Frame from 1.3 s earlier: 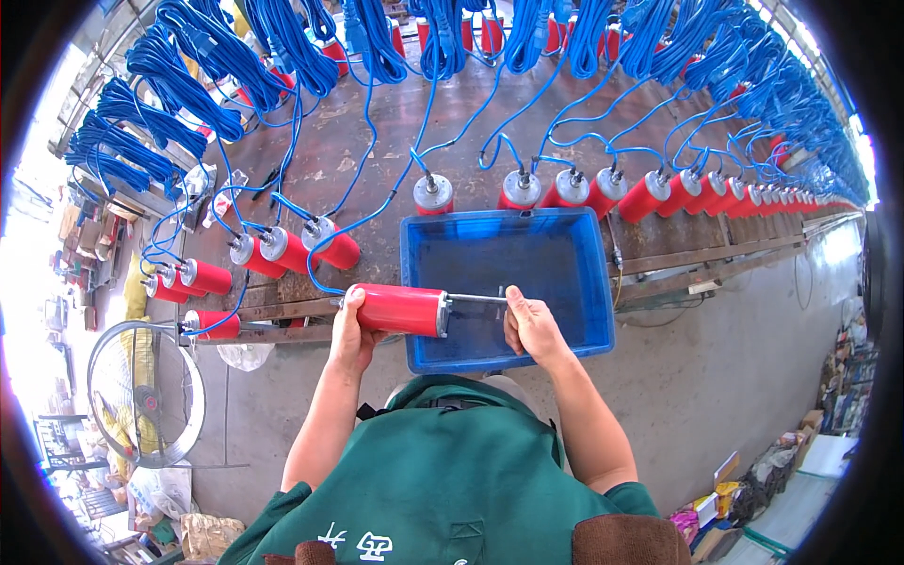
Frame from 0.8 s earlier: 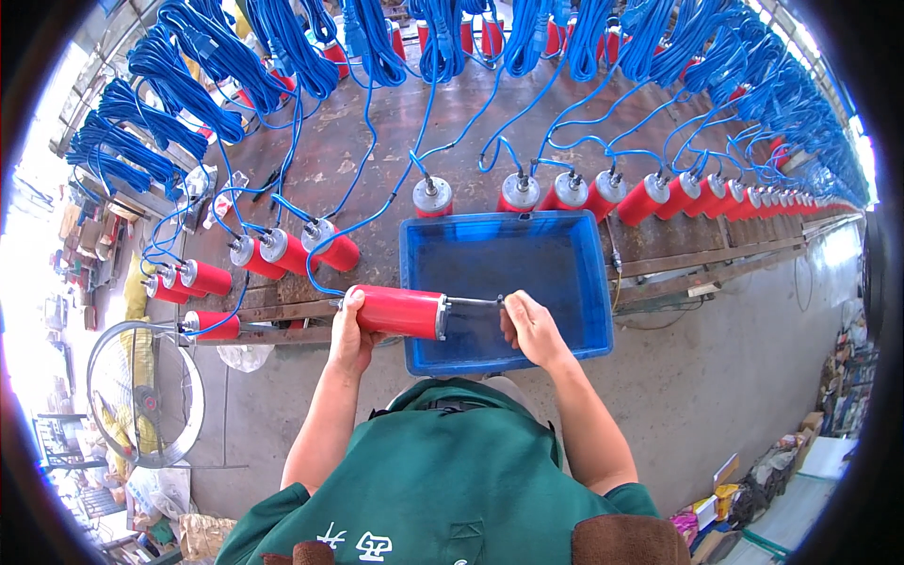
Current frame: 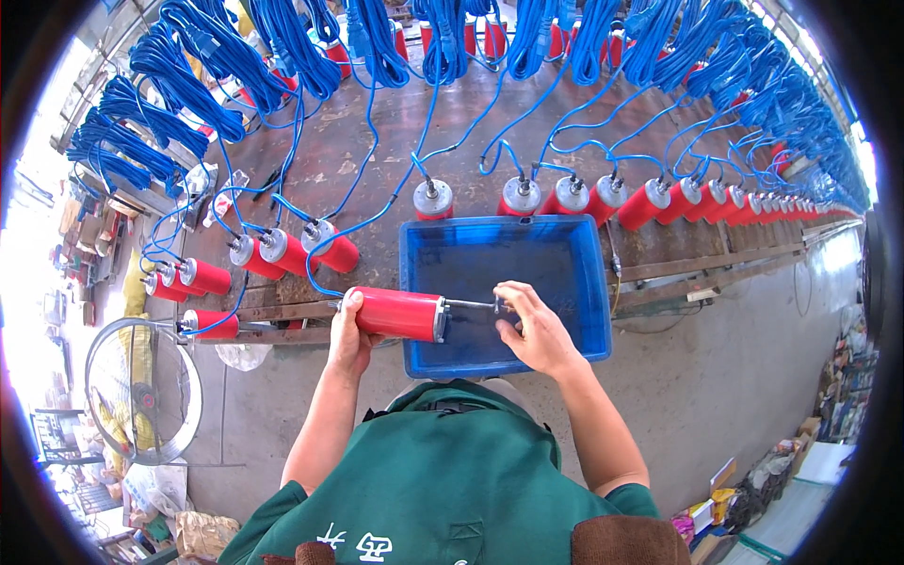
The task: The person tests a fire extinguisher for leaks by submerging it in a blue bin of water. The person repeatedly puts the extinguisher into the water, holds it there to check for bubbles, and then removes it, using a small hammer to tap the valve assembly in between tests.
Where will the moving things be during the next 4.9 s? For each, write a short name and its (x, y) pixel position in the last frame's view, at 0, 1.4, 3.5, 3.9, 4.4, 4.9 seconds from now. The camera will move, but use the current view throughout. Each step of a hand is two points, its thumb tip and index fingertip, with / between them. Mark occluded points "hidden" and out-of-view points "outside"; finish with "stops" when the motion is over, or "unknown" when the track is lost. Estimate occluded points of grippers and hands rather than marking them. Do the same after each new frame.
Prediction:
air hose with metal inflator nozzle: (616, 264) (616, 264) (658, 340) (544, 337) (524, 335) (571, 322)
right hand: (503, 304)/(503, 298) (496, 294)/(490, 295) (673, 305)/(674, 286) (538, 283)/(530, 284) (521, 280)/(510, 283) (567, 273)/(565, 256)

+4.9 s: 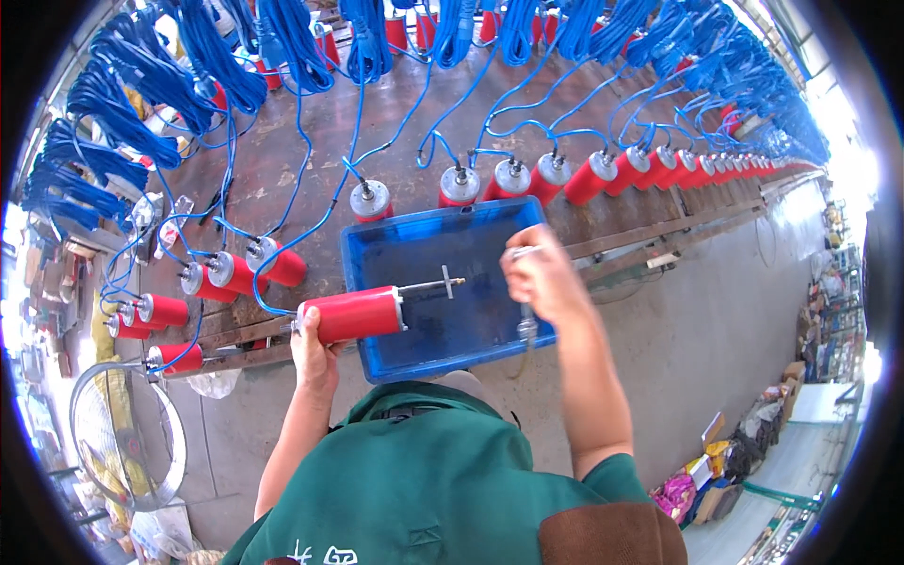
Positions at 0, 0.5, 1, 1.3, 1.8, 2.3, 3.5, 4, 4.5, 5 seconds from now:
red metal cylinder with blue cable: (353, 314) (436, 285) stops
metal T-handle valve fitting: (435, 284) (499, 271) stops
air hose with metal inflator nozzle: (525, 308) (621, 304) (601, 255) (594, 223) (597, 233) stops
left hand: (311, 306)/(324, 303) (412, 269)/(391, 267) (400, 291)/(398, 288) (421, 310)/(405, 294) (441, 325)/(424, 298) (442, 327)/(433, 322) (438, 329)/(435, 329) (431, 331)/(430, 332) stops
right hand: (517, 259)/(512, 242) (600, 312)/(602, 316) (596, 267)/(600, 261) (582, 244)/(581, 225) (580, 275)/(584, 260) (545, 302)/(547, 280) (544, 303)/(543, 287) stops

